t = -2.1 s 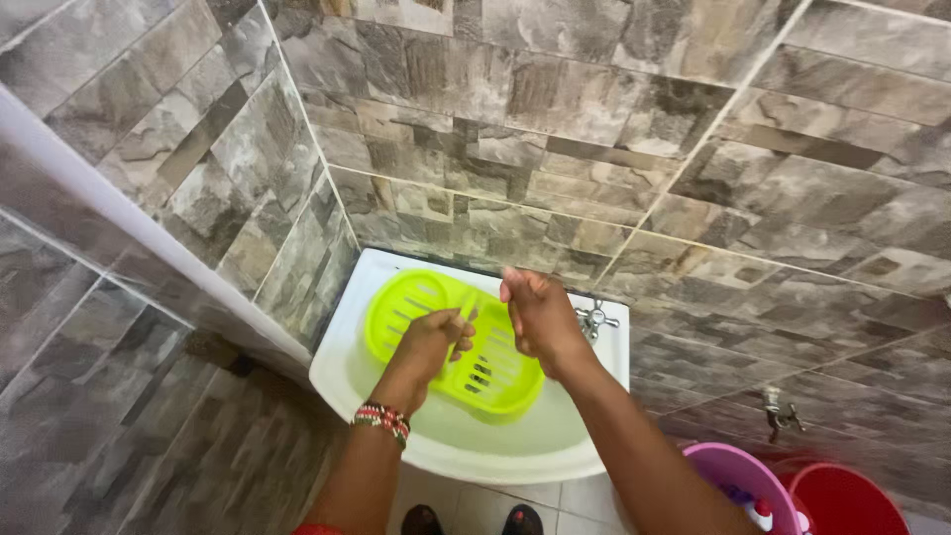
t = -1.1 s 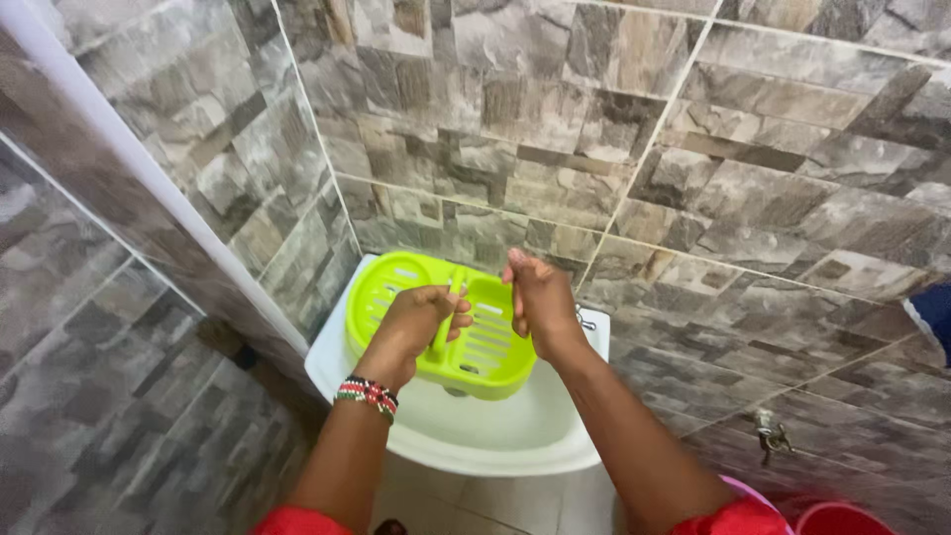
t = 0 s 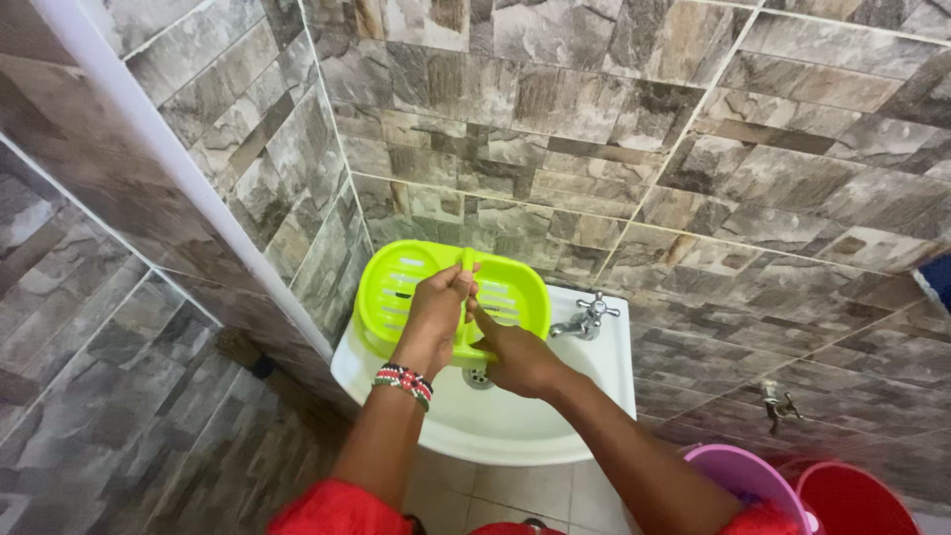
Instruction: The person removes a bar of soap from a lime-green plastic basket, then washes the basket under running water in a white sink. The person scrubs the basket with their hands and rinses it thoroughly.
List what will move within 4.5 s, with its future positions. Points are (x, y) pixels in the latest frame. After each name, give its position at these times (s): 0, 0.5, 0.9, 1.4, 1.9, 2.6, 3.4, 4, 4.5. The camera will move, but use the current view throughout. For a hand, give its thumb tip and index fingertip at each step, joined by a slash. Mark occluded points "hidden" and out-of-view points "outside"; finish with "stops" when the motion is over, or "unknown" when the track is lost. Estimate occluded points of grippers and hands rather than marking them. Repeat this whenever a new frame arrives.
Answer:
lime-green plastic basket: (453, 302) (445, 313) (444, 306) (460, 344) (461, 349) (488, 351) stops
left hand: (469, 272)/(481, 272) (462, 287)/(474, 284) (469, 293)/(479, 283) (473, 328)/(469, 318) (494, 340)/(479, 332) (613, 329)/(598, 310) (532, 315)/(521, 301) (502, 313)/(519, 324) (508, 314)/(533, 336)
right hand: (493, 368)/(475, 306) (488, 377)/(479, 360) (490, 382)/(501, 363) (541, 344)/(538, 359) (557, 361)/(553, 373) (545, 340)/(543, 341) (525, 348)/(521, 349) (529, 303)/(497, 305) (564, 291)/(522, 285)

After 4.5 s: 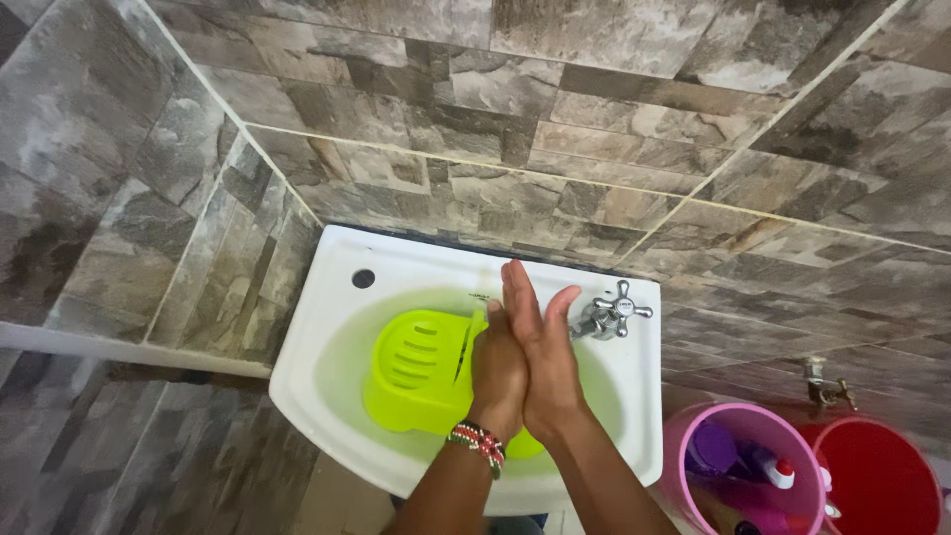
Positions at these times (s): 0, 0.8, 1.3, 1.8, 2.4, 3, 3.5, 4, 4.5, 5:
lime-green plastic basket: (458, 382) (458, 382) (458, 382) (458, 382) (458, 382) (456, 373) (393, 358) (384, 393) (393, 365) (353, 319)
left hand: (494, 304)/(530, 326) (533, 297)/(547, 288) (522, 330)/(518, 327) (594, 306)/(610, 284) (599, 314)/(599, 315) (471, 333)/(458, 352) (454, 274)/(451, 306) (427, 279)/(443, 282) (444, 240)/(466, 268) (412, 211)/(436, 245)
right hand: (580, 293)/(514, 265) (550, 292)/(518, 287) (521, 321)/(504, 324) (544, 334)/(523, 325) (529, 320)/(510, 319) (512, 335)/(514, 335) (485, 220)/(511, 248) (486, 188)/(473, 264) (450, 427)/(482, 267) (467, 356)/(462, 283)

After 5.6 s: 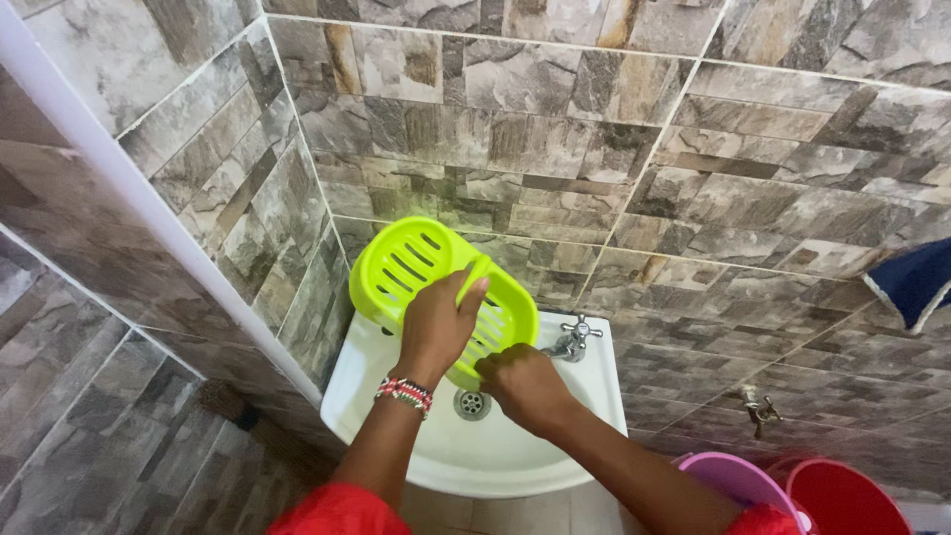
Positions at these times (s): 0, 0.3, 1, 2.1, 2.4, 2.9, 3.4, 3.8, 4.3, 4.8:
lime-green plastic basket: (443, 302) (421, 306) (430, 323) (474, 359) (456, 351) (439, 337) (475, 307) (498, 339) (495, 345) (472, 331)
left hand: (483, 282)/(467, 273) (467, 318)/(373, 268) (440, 337)/(365, 274) (469, 359)/(449, 298) (461, 376)/(454, 270) (469, 333)/(485, 290) (479, 329)/(486, 272) (484, 384)/(465, 257) (470, 276)/(473, 276) (401, 252)/(414, 305)
right hand: (481, 389)/(488, 381) (464, 392)/(460, 380) (498, 387)/(464, 355) (543, 275)/(504, 287) (533, 279)/(510, 292) (493, 284)/(506, 241) (569, 216)/(529, 243) (516, 240)/(525, 276) (484, 239)/(479, 234) (496, 236)/(491, 274)

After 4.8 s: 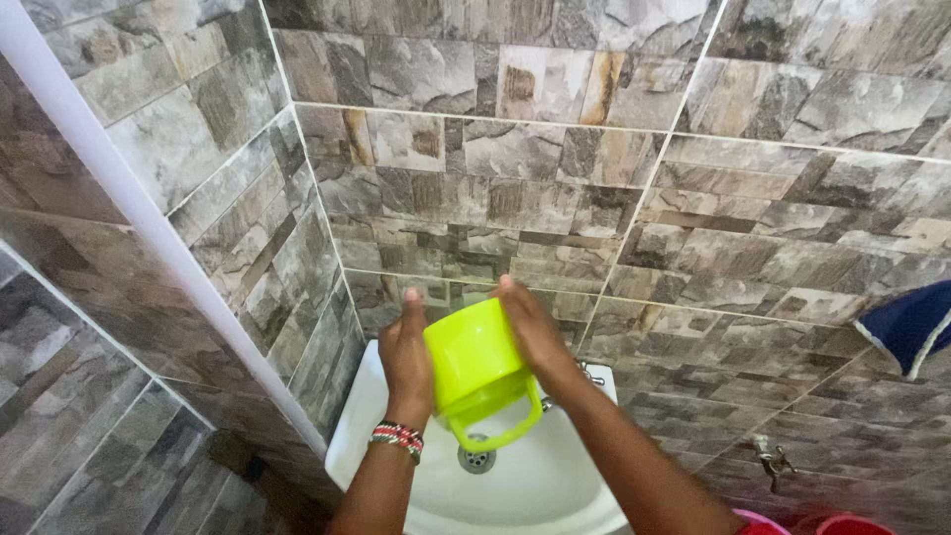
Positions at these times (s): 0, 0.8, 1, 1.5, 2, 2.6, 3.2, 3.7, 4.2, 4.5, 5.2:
lime-green plastic basket: (478, 369) (503, 385) (474, 381) (482, 367) (524, 373) (490, 362) (467, 352) (467, 339) (480, 384) stops
left hand: (413, 294)/(424, 343) (498, 379)/(481, 293) (478, 350)/(462, 304) (449, 353)/(438, 297) (515, 397)/(482, 343) (468, 371)/(445, 335) (418, 350)/(425, 344) (409, 329)/(365, 335) (430, 339)/(433, 341) (478, 358)/(483, 334) (474, 370)/(458, 312)
right hand: (501, 279)/(497, 315) (497, 290)/(487, 285) (445, 326)/(465, 295) (541, 301)/(526, 327) (500, 314)/(506, 294) (508, 263)/(513, 280) (544, 318)/(514, 336) (539, 329)/(542, 296) (534, 316)/(536, 298) (525, 313)/(518, 292) (486, 342)/(556, 254)

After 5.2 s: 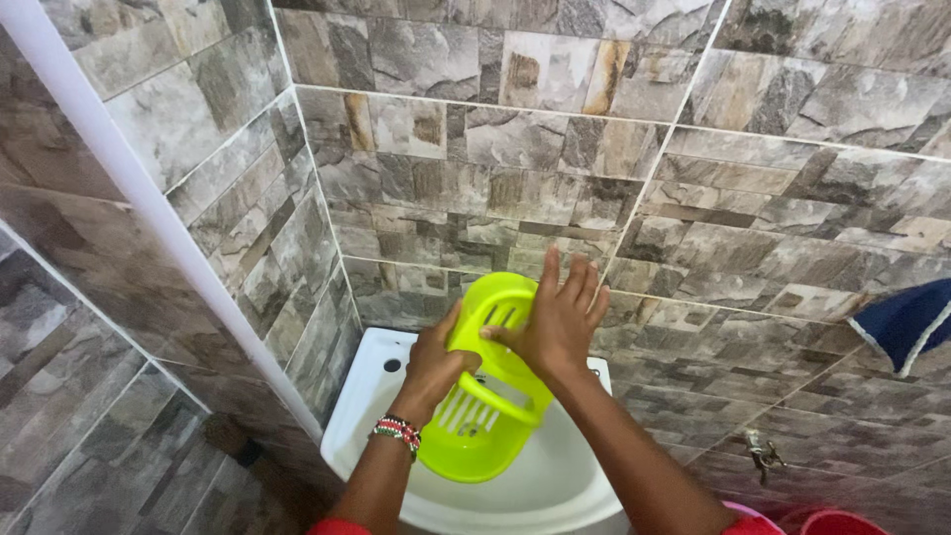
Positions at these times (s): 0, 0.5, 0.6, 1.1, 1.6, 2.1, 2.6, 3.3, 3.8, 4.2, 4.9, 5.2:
lime-green plastic basket: (486, 379) (478, 364) (470, 364) (467, 390) (487, 409) (472, 389) (483, 382) (463, 391) (453, 393) (462, 389) (444, 382) (424, 360)
left hand: (473, 363)/(458, 304) (455, 362)/(426, 298) (455, 361)/(427, 297) (452, 362)/(444, 315) (472, 376)/(467, 330) (456, 363)/(462, 323) (475, 344)/(447, 307) (444, 313)/(439, 311) (451, 324)/(447, 311) (451, 316)/(452, 308) (434, 318)/(431, 300) (386, 312)/(382, 306)
right hand: (485, 335)/(558, 248) (506, 345)/(521, 319) (515, 345)/(520, 332) (520, 315)/(543, 324) (492, 334)/(526, 296) (509, 343)/(485, 301) (505, 356)/(452, 321) (504, 366)/(451, 345) (507, 356)/(460, 313) (514, 355)/(468, 312) (467, 353)/(460, 327) (478, 334)/(469, 325)

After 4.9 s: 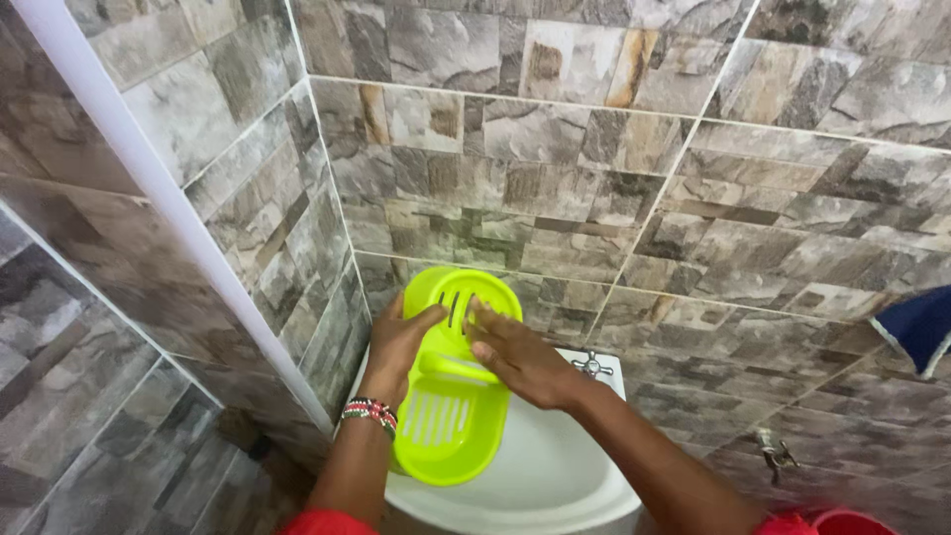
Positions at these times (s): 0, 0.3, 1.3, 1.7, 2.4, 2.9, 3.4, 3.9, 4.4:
lime-green plastic basket: (453, 374) (433, 352) (477, 401) (468, 349) (488, 362) (472, 359) (460, 358) (447, 423) (476, 430)
chrome cross-shaped tap handle: (591, 367) (591, 367) (591, 367) (591, 367) (591, 367) (591, 367) (591, 367) (601, 346) (595, 336)
left hand: (444, 309)/(439, 292) (394, 303)/(389, 297) (488, 360)/(496, 329) (449, 296)/(445, 288) (493, 303)/(484, 298) (500, 317)/(470, 301) (483, 321)/(445, 293) (481, 381)/(463, 368) (504, 390)/(483, 387)
right hand: (476, 346)/(469, 319) (488, 326)/(478, 317) (485, 345)/(472, 325) (492, 353)/(473, 323) (490, 333)/(480, 320) (527, 340)/(508, 293) (508, 365)/(495, 360) (583, 362)/(606, 355) (598, 370)/(594, 345)

